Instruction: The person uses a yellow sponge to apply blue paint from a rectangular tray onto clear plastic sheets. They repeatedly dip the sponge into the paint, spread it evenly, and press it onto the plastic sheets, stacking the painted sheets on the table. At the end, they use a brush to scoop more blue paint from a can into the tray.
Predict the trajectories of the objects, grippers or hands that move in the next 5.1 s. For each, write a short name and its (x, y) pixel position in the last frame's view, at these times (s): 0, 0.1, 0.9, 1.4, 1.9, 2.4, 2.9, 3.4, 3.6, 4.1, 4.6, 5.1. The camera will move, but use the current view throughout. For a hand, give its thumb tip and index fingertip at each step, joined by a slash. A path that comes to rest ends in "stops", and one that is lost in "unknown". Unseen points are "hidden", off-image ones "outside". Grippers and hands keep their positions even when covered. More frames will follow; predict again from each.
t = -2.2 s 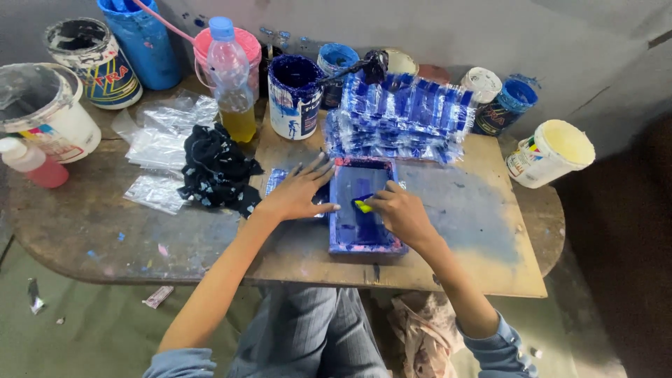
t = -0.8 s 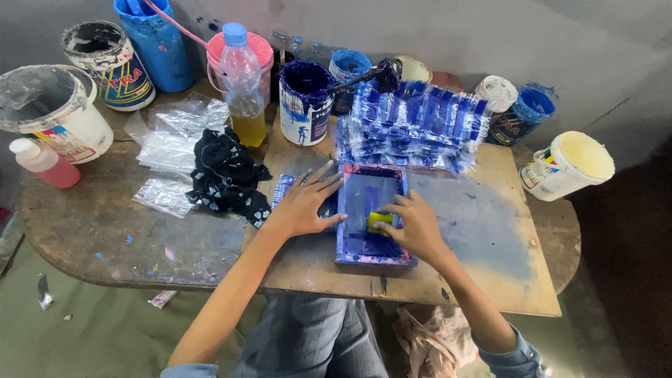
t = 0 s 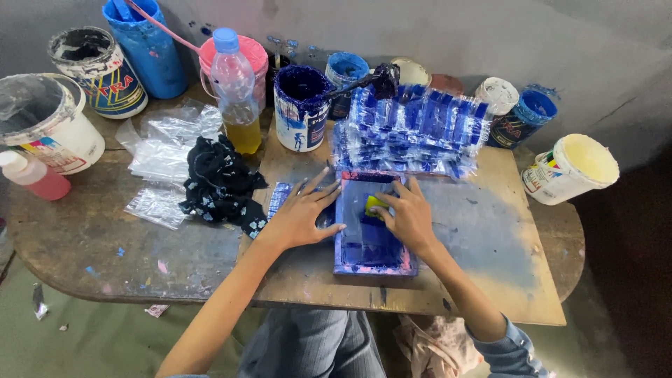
yellow sponge squeegee: (375, 206) (375, 200) (379, 173) (400, 180) (397, 186) (398, 188) (401, 187) (401, 190) (404, 190) (404, 189) (406, 188) (463, 162)
blue rectangular screen frame tray: (375, 224) (375, 224) (375, 224) (375, 224) (375, 224) (375, 224) (375, 224) (376, 224) (378, 222) (380, 219) (385, 221) (438, 191)
left hand: (342, 228)/(342, 190) (342, 229)/(342, 189) (315, 188)/(314, 172) (293, 169)/(292, 170) (298, 167)/(294, 182) (301, 183)/(292, 159) (302, 185)/(291, 161) (300, 184)/(282, 155) (301, 185)/(280, 156) (296, 186)/(277, 157) (303, 188)/(299, 165) (293, 190)/(296, 180)
right hand: (376, 209)/(378, 197) (375, 202)/(377, 191) (380, 172)/(382, 166) (404, 178)/(408, 167) (399, 182)/(404, 169) (402, 183)/(406, 171) (396, 199)/(399, 177) (403, 206)/(410, 173) (406, 205)/(410, 176) (406, 204)/(405, 179) (408, 205)/(406, 178) (463, 177)/(465, 154)

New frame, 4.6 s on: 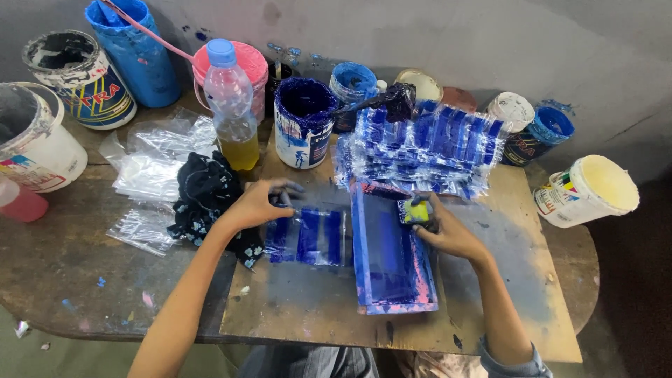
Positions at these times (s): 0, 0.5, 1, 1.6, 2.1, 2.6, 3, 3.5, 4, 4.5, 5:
yellow sponge squeegee: (415, 211) (479, 187) (427, 204) (475, 186) (489, 186) (438, 205) (426, 209) (424, 210) (423, 210) (417, 207) (411, 198)
blue rectangular screen frame tray: (393, 247) (452, 219) (401, 244) (442, 215) (453, 211) (409, 243) (400, 247) stops
left hand: (305, 214)/(300, 186) (294, 216)/(297, 203) (296, 209)/(299, 204) (339, 227)/(337, 210) (403, 317)/(399, 271) (345, 225)/(355, 211) (346, 231)/(356, 219) (347, 233)/(355, 224) (351, 231)/(355, 215) (372, 242)/(362, 214) (370, 253)/(362, 211)
right hand: (417, 230)/(415, 200) (479, 204)/(481, 178) (425, 221)/(427, 191) (475, 202)/(481, 175) (489, 200)/(492, 178) (435, 220)/(435, 193) (426, 224)/(425, 198) (420, 228)/(425, 203) (423, 222)/(426, 198) (425, 203)/(427, 188) (419, 203)/(417, 197)

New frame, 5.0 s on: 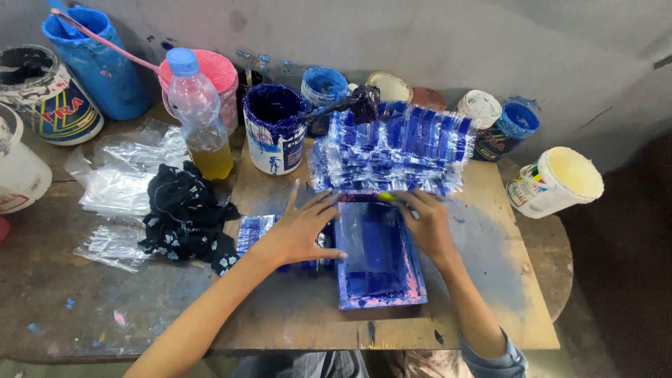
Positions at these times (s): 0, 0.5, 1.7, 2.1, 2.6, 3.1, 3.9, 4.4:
yellow sponge squeegee: (385, 197) (381, 207) (380, 273) (387, 258) (384, 257) (378, 236) (374, 213) (377, 253)
left hand: (346, 255)/(338, 213) (344, 258)/(341, 200) stops
right hand: (394, 202)/(391, 196) (393, 209)/(388, 207) (399, 285)/(386, 267) (397, 255)/(388, 248) (383, 256)/(383, 249) (379, 236)/(382, 227) (376, 214)/(377, 204) (376, 254)/(377, 242)

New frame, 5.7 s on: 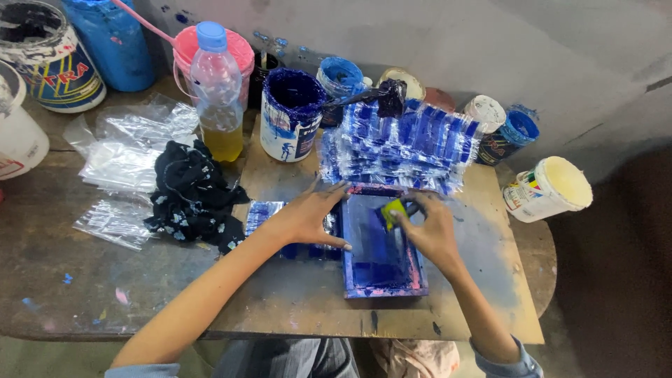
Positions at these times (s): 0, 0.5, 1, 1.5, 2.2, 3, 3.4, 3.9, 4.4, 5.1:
yellow sponge squeegee: (393, 214) (383, 225) (398, 226) (382, 208) (389, 264) (391, 218) (387, 201) (380, 236) (375, 200) (397, 207)
left hand: (352, 248)/(350, 185) (351, 250)/(349, 185) (350, 248)/(349, 186) (352, 250)/(349, 184) (349, 252)/(350, 183) (351, 251)/(347, 186) (351, 251)/(347, 188) (350, 250)/(348, 186) (351, 250)/(347, 186) (308, 186)/(302, 180)
right hand: (393, 216)/(398, 201) (377, 226)/(390, 219) (396, 225)/(405, 216) (386, 210)/(387, 204) (399, 271)/(395, 259) (390, 219)/(390, 212) (387, 203)/(388, 196) (377, 238)/(377, 228) (373, 200)/(375, 192) (403, 205)/(403, 191)

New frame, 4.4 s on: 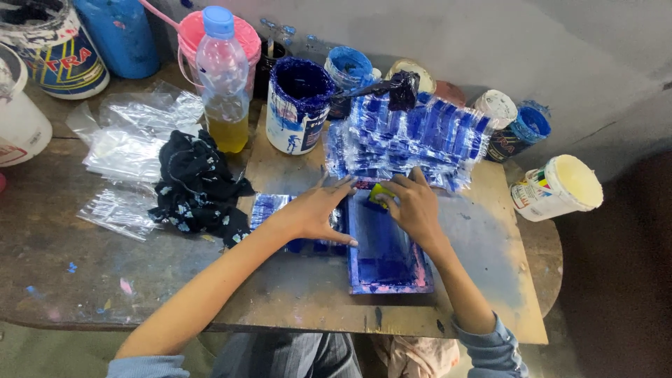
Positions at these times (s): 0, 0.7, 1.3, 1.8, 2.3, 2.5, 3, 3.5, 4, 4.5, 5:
yellow sponge squeegee: (381, 195) (404, 203) (405, 205) (405, 205) (409, 202) (410, 202) (411, 200) (410, 201) (428, 199) (482, 207) (488, 212)
blue rectangular screen frame tray: (388, 236) (388, 236) (388, 236) (388, 236) (392, 237) (393, 237) (395, 235) (397, 234) (416, 234) (464, 234) (469, 237)
clear plastic sheet with blue stripes: (316, 239) (316, 239) (316, 239) (310, 235) (317, 232) (318, 233) (318, 233) (318, 233) (322, 233) (333, 232) (331, 231)
left hand: (357, 246)/(354, 181) (314, 179)/(308, 173) (291, 183)/(268, 197) (290, 199)/(282, 164) (278, 201)/(283, 159) (278, 200)/(283, 160) (277, 199)/(283, 159) (279, 202)/(282, 161) (283, 205)/(282, 176) (285, 201)/(286, 198) (289, 198)/(285, 198)
right hand: (380, 195)/(382, 187) (410, 201)/(411, 186) (412, 220)/(409, 183) (410, 227)/(407, 185) (418, 224)/(418, 186) (420, 225)/(419, 186) (419, 222)/(418, 197) (420, 222)/(416, 196) (433, 227)/(437, 187) (492, 228)/(490, 208) (507, 234)/(507, 217)

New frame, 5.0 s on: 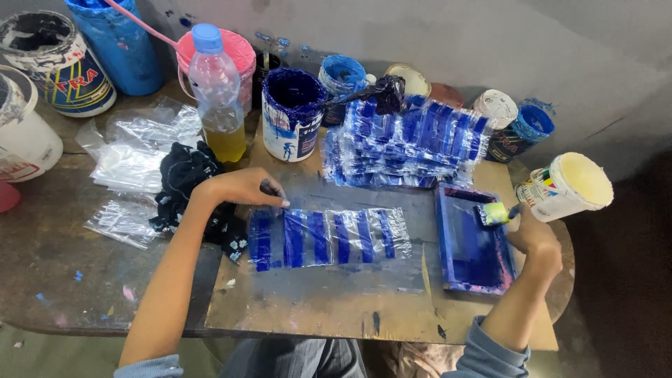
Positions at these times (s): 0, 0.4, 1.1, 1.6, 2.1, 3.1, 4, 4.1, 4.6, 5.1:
clear plastic sheet with blue stripes: (330, 237) (328, 238) (330, 240) (334, 232) (411, 189) (431, 124) (429, 131) stops
left hand: (287, 206)/(285, 205) (289, 193)/(261, 207) (290, 210)/(281, 215) (290, 211)/(275, 211) (357, 200)/(352, 185) (392, 66)/(387, 73) (508, 341)/(523, 340) (485, 357)/(504, 346) (440, 368)/(487, 357) (302, 168)/(255, 107)
right hand: (513, 236)/(513, 219) (442, 211)/(437, 194) (410, 228)/(406, 218) (410, 219)/(410, 209) (502, 181)/(518, 171) (497, 132)/(499, 125) (429, 80)/(429, 85) (420, 73)/(409, 72) (403, 52)/(403, 43) (374, 99)/(370, 92)

